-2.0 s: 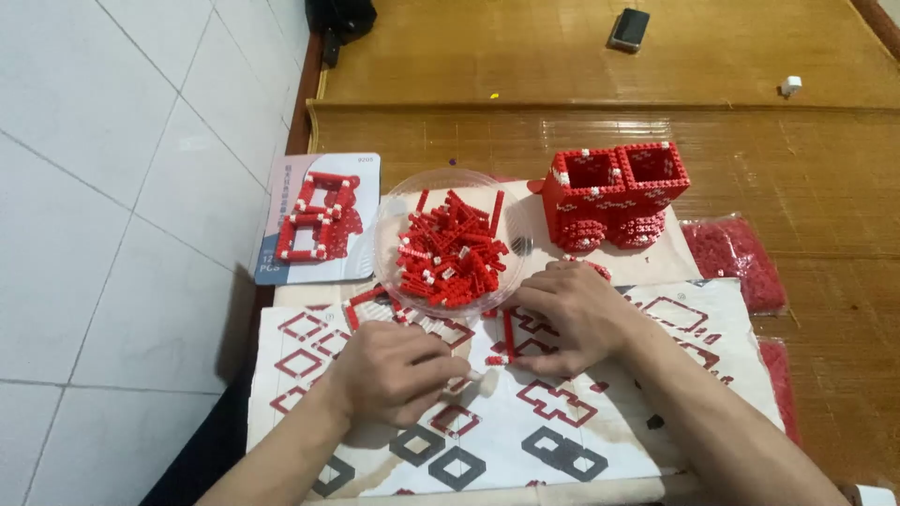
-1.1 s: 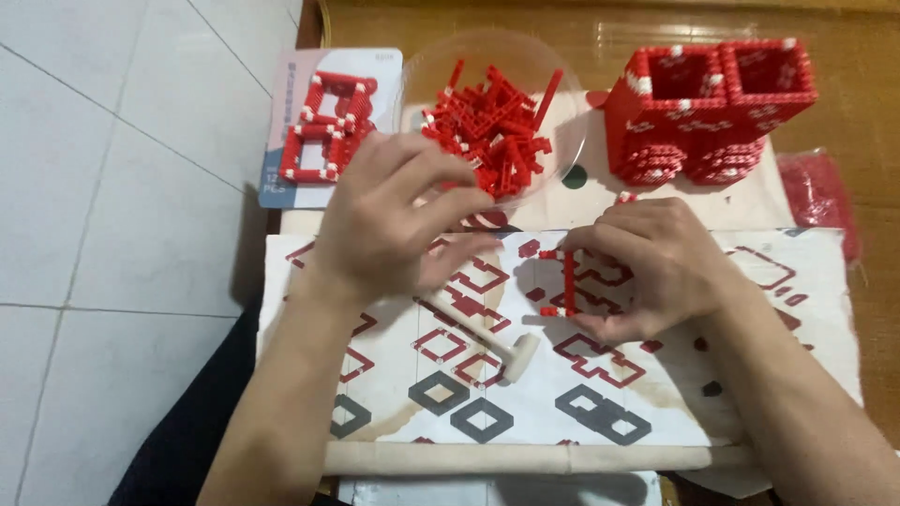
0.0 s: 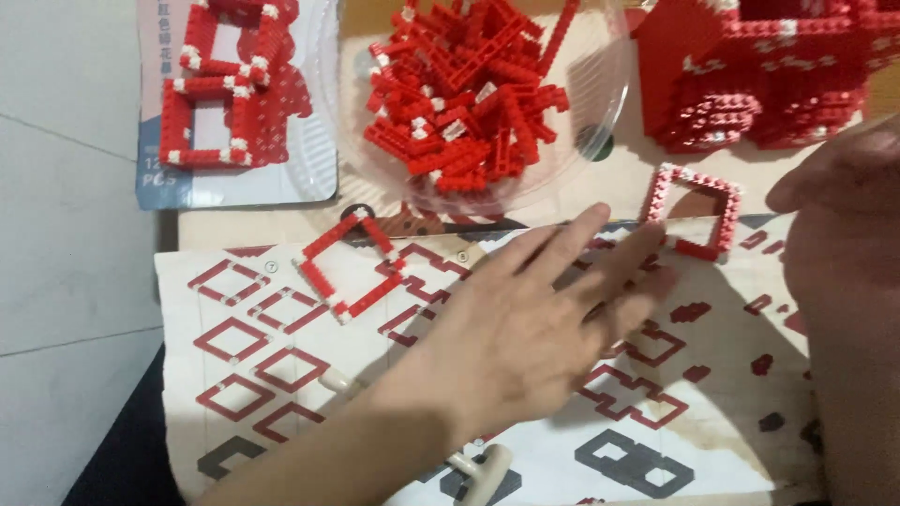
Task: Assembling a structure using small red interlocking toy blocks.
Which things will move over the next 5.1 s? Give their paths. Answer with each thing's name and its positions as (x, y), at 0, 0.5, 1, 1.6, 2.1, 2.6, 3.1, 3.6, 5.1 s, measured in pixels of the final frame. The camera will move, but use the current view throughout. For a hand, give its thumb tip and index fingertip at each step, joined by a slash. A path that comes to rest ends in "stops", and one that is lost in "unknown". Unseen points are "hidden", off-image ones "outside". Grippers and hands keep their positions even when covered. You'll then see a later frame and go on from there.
U-shaped red and white block assembly: hidden (857, 151) (759, 178) (722, 195) (705, 208) (660, 211) (653, 216) (671, 229) (652, 322)
square red block frame: (692, 212) (672, 265) (594, 341) stops
long red block strip: hidden hidden hidden hidden hidden hidden (466, 84) (476, 212) hidden
left hand: (569, 356)/(669, 286) (613, 338)/(631, 315) (534, 292)/(513, 229) (564, 290)/(517, 209) (544, 207)/(483, 173) (422, 120)/(422, 113) (434, 122)/(425, 96) (401, 201)/(417, 168) (531, 221)/(477, 205)

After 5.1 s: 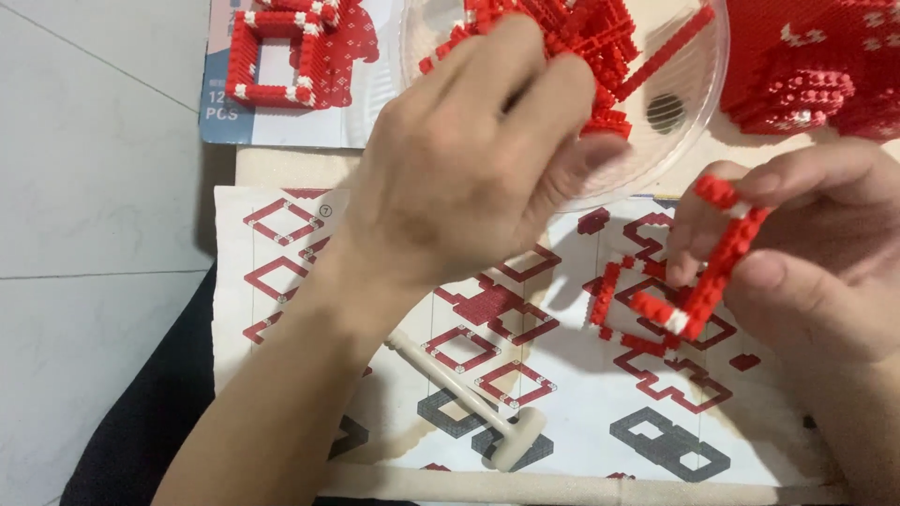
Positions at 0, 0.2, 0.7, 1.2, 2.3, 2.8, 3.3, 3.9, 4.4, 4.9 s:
U-shaped red and white block assembly: (717, 270) (701, 297) (692, 302) (702, 301) (712, 231) (707, 230) (697, 222) (713, 224) (716, 228) (724, 244)
small red block: hidden hidden hidden (542, 80) hidden (674, 178) hidden hidden hidden (705, 184)
left hand: (620, 139)/(554, 131) (554, 55)/(577, 79) (543, 46)/(567, 28) (555, 88)/(550, 69) (610, 168)/(631, 105) (663, 185)/(675, 158) (657, 182)/(705, 167) (681, 221)/(710, 191) (678, 194)/(707, 176) (657, 159)/(682, 167)
right hand: (732, 265)/(753, 192) (716, 292)/(731, 227) (710, 290)/(736, 210) (721, 294)/(736, 219) (733, 224)/(708, 168) (721, 225)/(700, 173) (709, 226)/(695, 146) (688, 223)/(670, 200) (683, 205)/(675, 198) (755, 184)/(694, 172)

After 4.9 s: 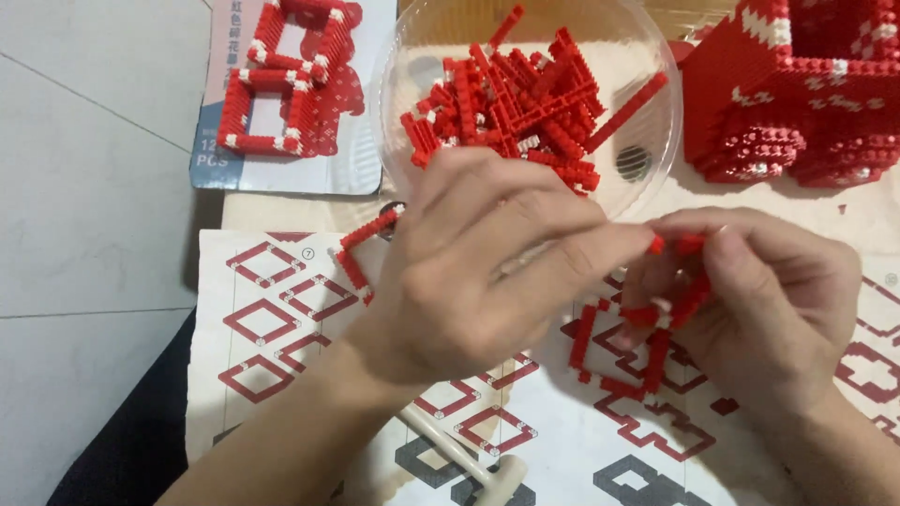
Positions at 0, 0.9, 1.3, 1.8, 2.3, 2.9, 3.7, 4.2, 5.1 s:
U-shaped red and white block assembly: (689, 292) (714, 238) (729, 238) (713, 250) (706, 260) (692, 261) (754, 218) (860, 196) (760, 155)
left hand: (609, 221)/(633, 227) (456, 181)/(465, 227) (464, 155)/(490, 187) (458, 186)/(522, 212) (513, 133)/(533, 140) (449, 171)/(473, 197) (473, 177)/(505, 202) (489, 190)/(528, 203) (740, 73)/(774, 39)
right hand: (712, 237)/(657, 223) (769, 186)/(702, 166) (784, 199)/(711, 172) (770, 212)/(700, 184) (752, 226)/(684, 199) (737, 227)/(670, 199) (813, 175)/(744, 150) outside/(899, 113) (693, 142)/(785, 58)

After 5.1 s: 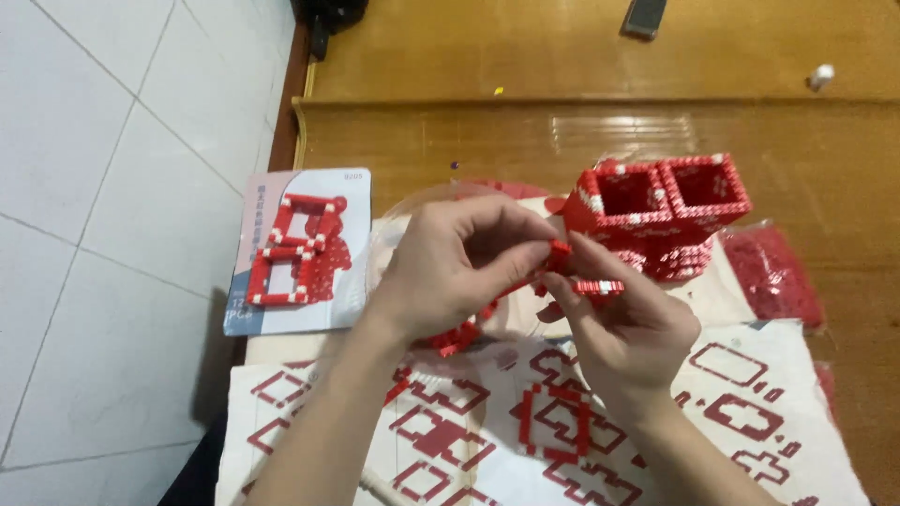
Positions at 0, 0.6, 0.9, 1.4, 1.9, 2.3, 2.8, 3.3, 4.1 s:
U-shaped red and white block assembly: (588, 287) (567, 291) (554, 258) (583, 287) (599, 313) (606, 319) (609, 327) (612, 325) (608, 314)
small red block: (558, 252) (529, 262) (521, 257) (535, 244) (587, 266) (593, 271) (601, 277) (607, 276) (602, 266)
left hand: (545, 259)/(556, 243) (529, 278)/(532, 264) (523, 263)/(526, 239) (532, 258)/(539, 235) (571, 271)/(581, 260) (573, 272)/(586, 261) (580, 274)/(592, 269) (574, 273)/(600, 272) (566, 274)/(591, 256)
right hand: (554, 281)/(582, 238) (543, 265)/(547, 247) (528, 268)/(540, 236) (600, 252)/(552, 220) (612, 270)/(563, 257) (616, 275)/(565, 262) (625, 280)/(571, 271) (626, 284)/(571, 278) (616, 275)/(570, 272)

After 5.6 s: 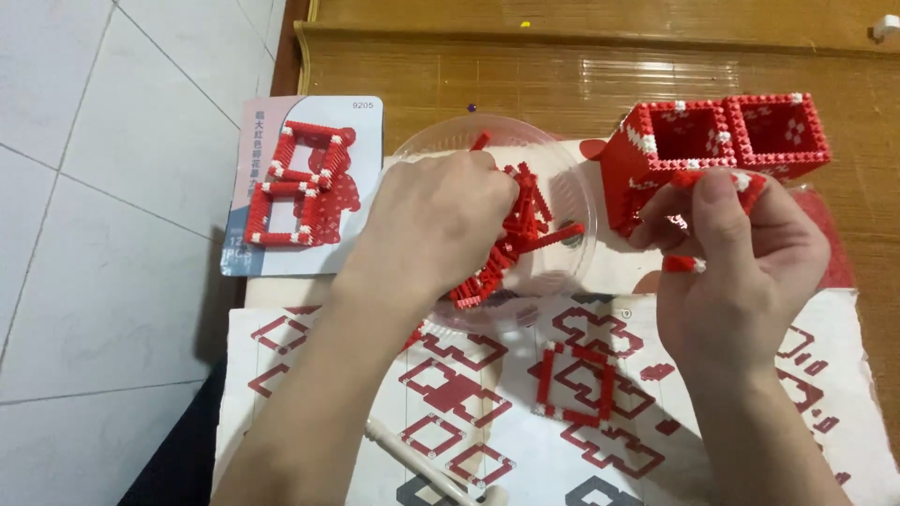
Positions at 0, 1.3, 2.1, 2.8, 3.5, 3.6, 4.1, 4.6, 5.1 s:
U-shaped red and white block assembly: (703, 211) (692, 203) (673, 205) (652, 252) (611, 292) (610, 288) (634, 285) (647, 285) (661, 258)
small red block: (685, 179) (683, 166) (666, 165) (632, 187) hidden hidden hidden hidden hidden
small red block: hidden hidden hidden (600, 216) (590, 223) (594, 221) (622, 214) hidden hidden
left hand: (476, 210)/(464, 231) (499, 222)/(499, 239) (484, 232)/(499, 247) (617, 239)/(624, 211) (590, 229)/(617, 226) (587, 224)/(619, 225) (562, 239)/(579, 237) (568, 252)/(577, 250) (529, 253)/(528, 254)
right hand: (707, 183)/(684, 208) (697, 176)/(676, 185) (680, 180)/(664, 180) (670, 203)/(629, 206) (618, 225)/(607, 228) (621, 221)/(606, 218) (636, 220)/(625, 202) (652, 208)/(629, 213) (662, 194)/(635, 183)

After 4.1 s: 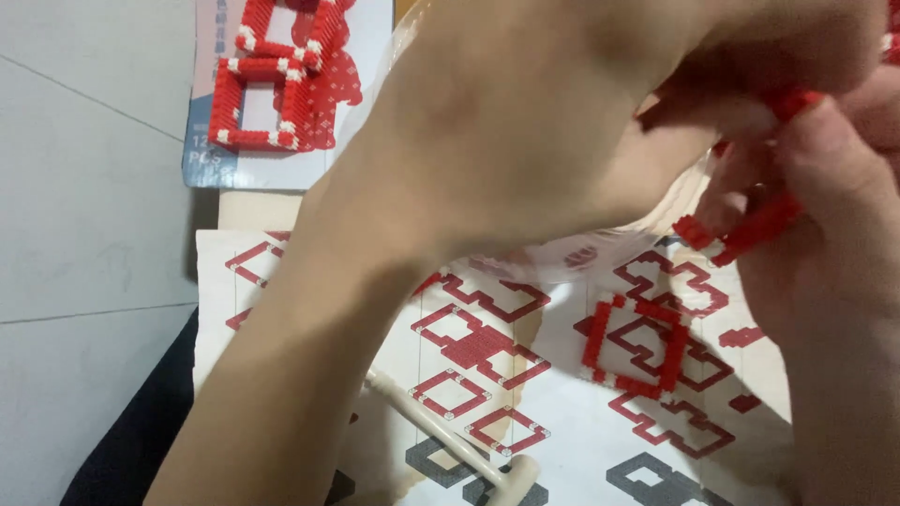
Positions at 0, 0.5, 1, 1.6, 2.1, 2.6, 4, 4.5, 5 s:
U-shaped red and white block assembly: (762, 222) (773, 223) (809, 183) (763, 149) (746, 138) (780, 150) (822, 193) (824, 201) (823, 191)
left hand: (677, 144)/(717, 137) (668, 169)/(684, 166) (612, 167)/(606, 169) (505, 121)/(548, 149) (520, 114)/(541, 146) (540, 93)/(532, 149) (836, 153)/(777, 128) (850, 167)/(778, 140) (835, 152)/(781, 123)
right hand: (798, 118)/(769, 93) (816, 101)/(763, 113) (848, 74)/(784, 64) (820, 58)/(754, 52) (813, 74)/(767, 33) (856, 61)/(861, 24) (740, 191)/(788, 117) (734, 191)/(794, 126) (799, 177)/(810, 112)

